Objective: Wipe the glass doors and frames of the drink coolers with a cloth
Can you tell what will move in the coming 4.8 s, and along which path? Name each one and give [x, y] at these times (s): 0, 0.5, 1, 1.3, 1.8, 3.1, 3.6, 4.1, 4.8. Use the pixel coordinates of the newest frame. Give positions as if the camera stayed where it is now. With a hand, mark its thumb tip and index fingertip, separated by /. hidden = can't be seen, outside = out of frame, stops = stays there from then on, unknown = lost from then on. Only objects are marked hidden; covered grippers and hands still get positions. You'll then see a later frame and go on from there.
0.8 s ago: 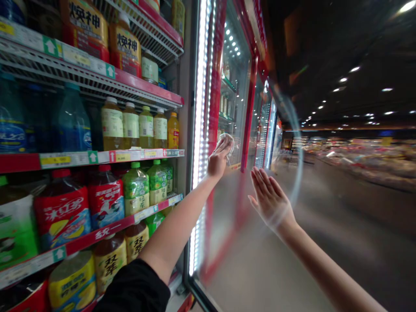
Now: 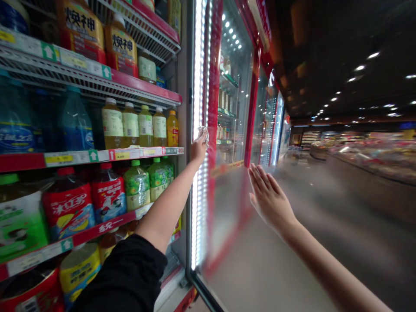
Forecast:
white cloth: [203, 136] [205, 152] [216, 154] [207, 153] [221, 157] [258, 168] [285, 169] [296, 165] [310, 152]
glass cooler door with LED strips: [286, 160] [283, 169] [275, 170] [272, 169] [280, 174] [313, 167] [313, 167] [315, 167] [322, 169]
left hand: [202, 145]/[208, 129] [205, 158]/[212, 144] [214, 162]/[221, 147] [207, 162]/[213, 145] [219, 169]/[228, 149] [250, 182]/[273, 161] [266, 183]/[299, 170] [274, 180]/[314, 165] [291, 172]/[330, 152]
right hand: [252, 192]/[252, 171] [253, 192]/[252, 170] [251, 193]/[250, 171] [251, 193]/[250, 171] [279, 210]/[276, 186] [332, 247]/[358, 228] [342, 255]/[368, 236] [350, 265]/[380, 246] [375, 274]/outside

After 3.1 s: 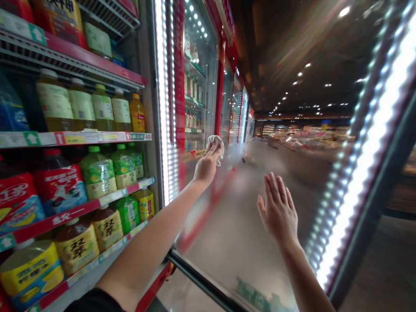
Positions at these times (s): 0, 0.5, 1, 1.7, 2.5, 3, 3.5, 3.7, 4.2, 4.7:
white cloth: [216, 147] [234, 146] [240, 142] [248, 131] [257, 154] [277, 159] [268, 162] [282, 169] [291, 159] [333, 157]
glass cooler door with LED strips: [250, 143] [250, 143] [251, 143] [252, 142] [244, 145] [232, 149] [228, 151] [227, 154] [228, 158] [227, 159]
left hand: [210, 159]/[226, 141] [221, 158]/[242, 146] [227, 156]/[250, 141] [237, 148]/[259, 131] [256, 160]/[245, 133] [253, 191]/[256, 169] [253, 196]/[256, 174] [252, 195]/[256, 173] [254, 196]/[260, 176] [269, 206]/[286, 186]
right hand: [259, 196]/[269, 178] [264, 199]/[273, 181] [268, 204]/[278, 186] [276, 204]/[292, 185] [262, 160]/[256, 140] [284, 153]/[272, 150] [276, 170]/[267, 158] [287, 167]/[276, 165] [297, 163]/[285, 158] [339, 160]/[321, 157]

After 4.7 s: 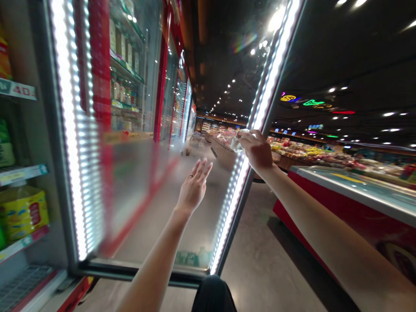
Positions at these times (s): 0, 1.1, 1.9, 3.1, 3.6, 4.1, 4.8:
white cloth: [239, 140] [240, 145] [231, 154] [216, 152] [204, 157] [190, 149] [181, 138]
glass cooler door with LED strips: [166, 139] [163, 145] [164, 145] [170, 148] [172, 144] [165, 145] [165, 143]
left hand: [201, 180]/[213, 162] [200, 184]/[205, 166] [197, 188]/[203, 171] [190, 197]/[200, 180] [187, 194]/[196, 174] [172, 187]/[174, 167] [163, 188]/[160, 168]
right hand: [241, 142]/[233, 140] [241, 148]/[235, 149] [232, 159]/[223, 158] [217, 164]/[208, 155] [210, 167]/[196, 156] [197, 159]/[182, 148] [185, 151]/[172, 137]

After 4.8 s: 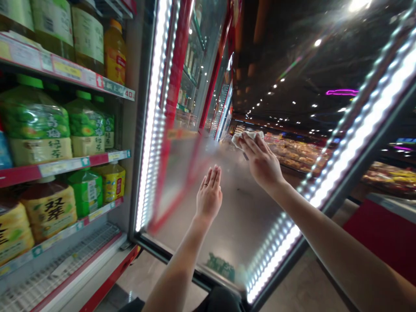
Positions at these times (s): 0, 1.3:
white cloth: [246, 140] [222, 139]
left hand: [215, 187]/[219, 167] [206, 186]/[210, 165]
right hand: [248, 153]/[237, 137] [226, 150]/[212, 138]

